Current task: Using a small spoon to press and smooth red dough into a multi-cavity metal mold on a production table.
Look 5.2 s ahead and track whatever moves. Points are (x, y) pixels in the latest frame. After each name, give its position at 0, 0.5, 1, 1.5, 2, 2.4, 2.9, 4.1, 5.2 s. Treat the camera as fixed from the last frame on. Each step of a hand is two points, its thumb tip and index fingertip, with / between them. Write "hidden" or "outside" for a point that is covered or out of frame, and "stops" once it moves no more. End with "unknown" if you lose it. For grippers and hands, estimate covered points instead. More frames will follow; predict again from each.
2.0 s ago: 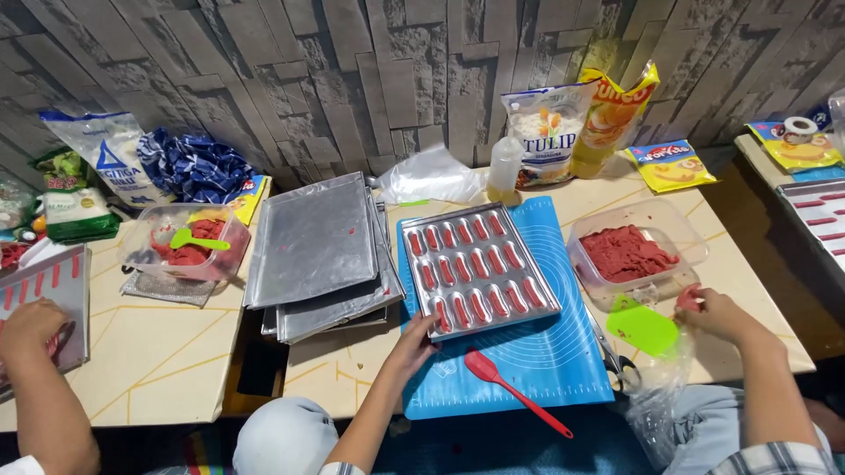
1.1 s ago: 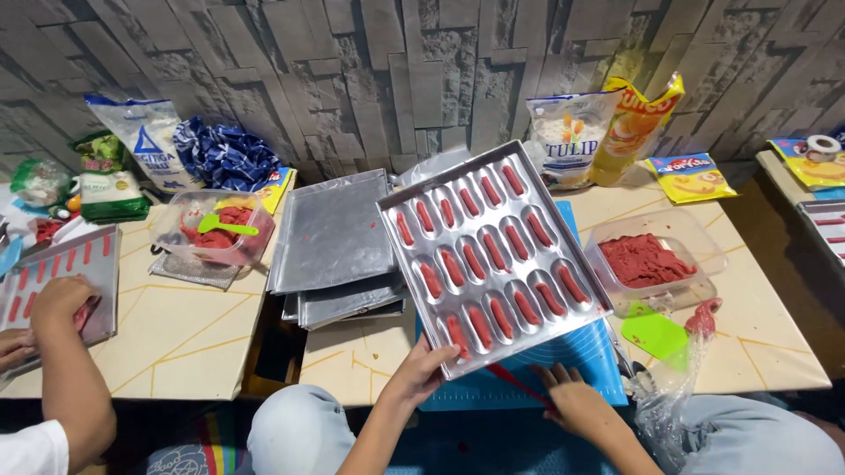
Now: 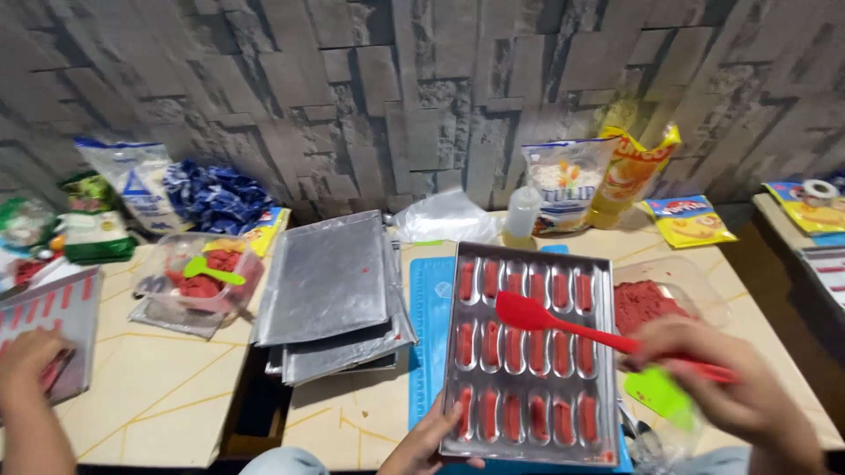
multi-cavity metal mold tray: (529, 351) (535, 352) (530, 342) (525, 333) (553, 357) (529, 340) (526, 331) stops
red silicone spoon: (610, 339) (587, 304) (631, 294) (622, 295) (609, 303) (599, 314) (602, 319) (644, 318) (638, 317)
right hand: (672, 369)/(643, 369) (597, 329)/(612, 318) (626, 309)/(604, 298) (645, 310)/(623, 309) (624, 310)/(601, 321) (610, 328)/(586, 332) (620, 334)/(605, 320) (664, 339)/(644, 322) (653, 336)/(630, 314)

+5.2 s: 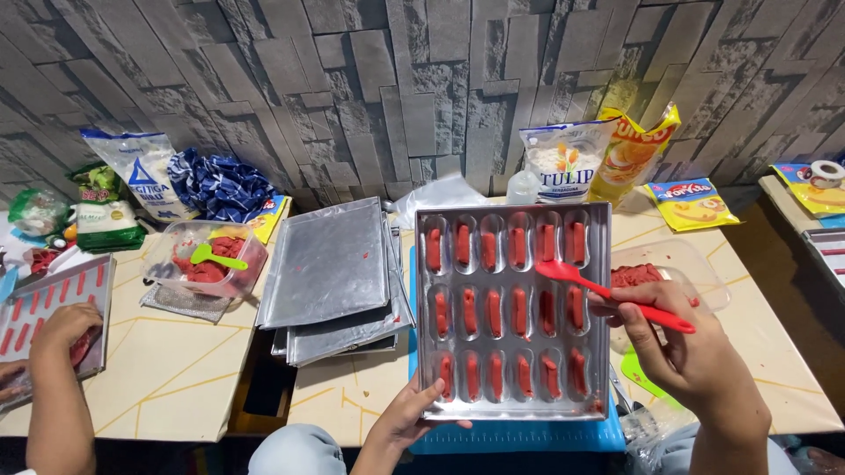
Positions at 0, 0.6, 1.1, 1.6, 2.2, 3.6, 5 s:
multi-cavity metal mold tray: (511, 311) (507, 308) (492, 294) (502, 303) (506, 308) (499, 302) (512, 310)
red silicone spoon: (611, 294) (649, 269) (571, 314) (492, 348) (496, 334) (487, 374) (505, 348)
left hand: (448, 382)/(451, 354) (447, 379)/(451, 350) (440, 377)/(442, 344) (450, 382)/(448, 346) (451, 384)/(446, 344) (448, 384)/(438, 342) (450, 387)/(445, 342)
right hand: (628, 313)/(608, 293) (670, 303)/(666, 276) (593, 357)/(573, 320) (507, 383)/(494, 362) (530, 380)/(491, 342) (499, 417)/(486, 392) (525, 373)/(513, 367)

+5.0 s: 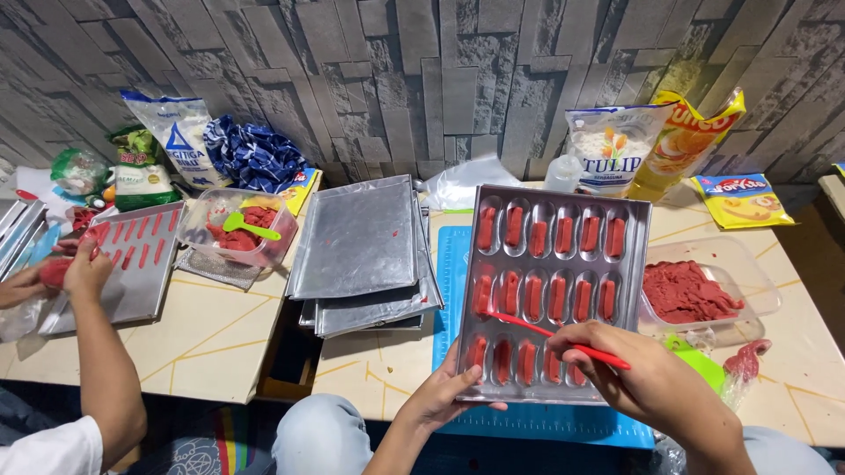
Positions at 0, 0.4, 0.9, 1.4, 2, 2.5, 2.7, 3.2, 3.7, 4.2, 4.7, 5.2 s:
multi-cavity metal mold tray: (551, 297) (550, 297) (551, 298) (554, 299) (556, 301) (557, 300) (557, 301) (563, 311) (563, 311) (535, 285) (549, 294) (553, 298)
red silicone spoon: (548, 334) (551, 339) (567, 314) (573, 310) (579, 311) (581, 311) (594, 304) (614, 291) (609, 292) (551, 353) (568, 354) (561, 351)
right hand: (570, 361)/(554, 354) (576, 369)/(557, 355) (589, 347)/(566, 326) (600, 344)/(575, 323) (604, 344)/(583, 323) (609, 339)/(586, 321) (624, 327)/(601, 311) (648, 292)/(623, 285) (643, 300)/(618, 288) (564, 390)/(552, 372) (567, 394)/(567, 377) (564, 390)/(564, 373)

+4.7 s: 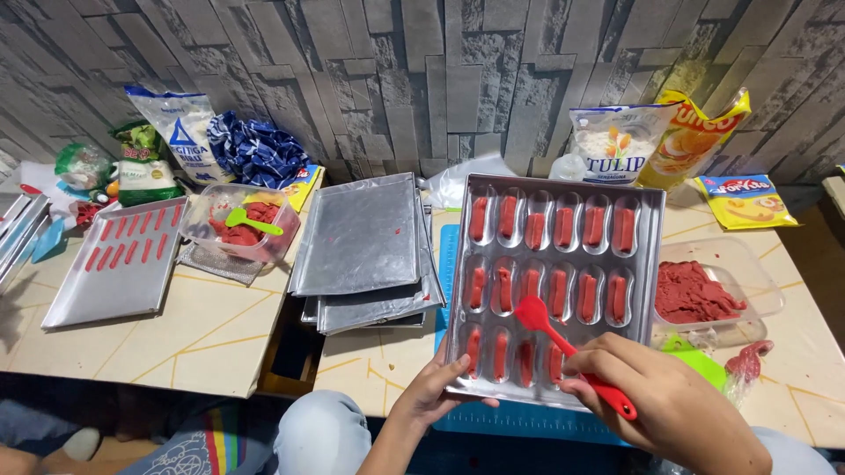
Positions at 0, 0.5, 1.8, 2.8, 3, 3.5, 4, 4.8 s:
multi-cavity metal mold tray: (551, 293) (554, 296) (545, 288) (548, 292) (550, 293) (543, 288) (513, 262) (517, 266)
red silicone spoon: (570, 352) (563, 349) (572, 343) (590, 307) (592, 308) (617, 299) (609, 343) (588, 335)
left hand: (474, 361)/(472, 318) (477, 362)/(473, 320) (474, 360)/(470, 317) (475, 362)/(471, 317) (474, 361)/(471, 318) (470, 359)/(467, 316) (448, 346)/(452, 309) (452, 349)/(454, 308)
right hand: (569, 392)/(569, 375) (565, 388)/(565, 371) (580, 386)/(564, 350) (614, 348)/(590, 315) (616, 346)/(592, 314) (640, 337)/(617, 306) (635, 382)/(606, 350) (595, 378)/(584, 341)

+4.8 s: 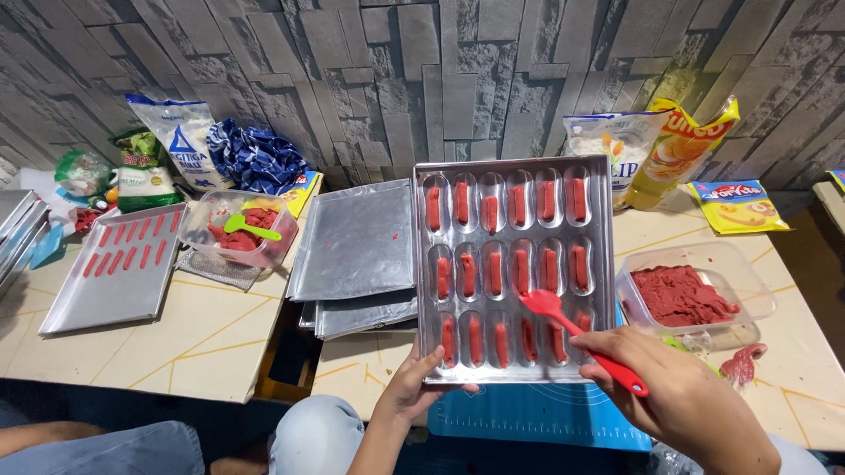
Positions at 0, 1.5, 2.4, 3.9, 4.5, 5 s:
red silicone spoon: (581, 338) (605, 332) (613, 298) (635, 312) stops
right hand: (588, 381)/(577, 345) (612, 370)/(599, 334) (631, 343)/(614, 304) (639, 345)/(631, 321) (645, 346)/(637, 324) (639, 345)/(633, 314)

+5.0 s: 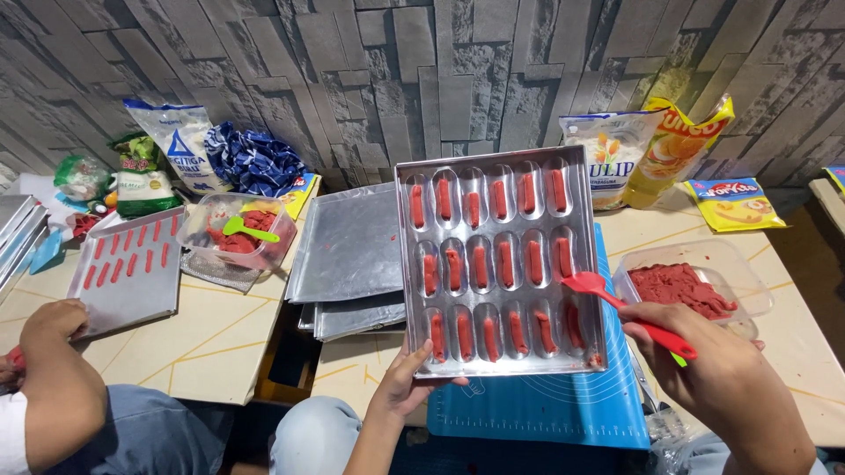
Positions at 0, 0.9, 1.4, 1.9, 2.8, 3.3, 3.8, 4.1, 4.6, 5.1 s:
multi-cavity metal mold tray: (496, 265) (504, 272) (517, 282) (529, 293) (512, 277) (508, 277) (506, 276) (509, 276) stops
red silicone spoon: (626, 310) (496, 368) (508, 365) (505, 376) (495, 398) (490, 399) (483, 398) (484, 398) (481, 403) (497, 362)
left hand: (435, 346)/(435, 311) (438, 344)/(436, 307) (438, 344)/(443, 310) (442, 348)/(453, 314) (438, 343)/(447, 317) (438, 341)/(447, 318) (438, 344)/(446, 317) (439, 343)/(447, 318) (440, 344)/(446, 319) (441, 346)/(452, 317)
right hand: (633, 343)/(626, 312) (515, 411)/(486, 372) (523, 405)/(513, 383) (518, 410)/(508, 390) (504, 433)/(500, 412) (497, 439)/(490, 409) (490, 442)/(479, 411) (491, 441)/(478, 408) (494, 447)/(475, 414) (509, 408)/(493, 377)

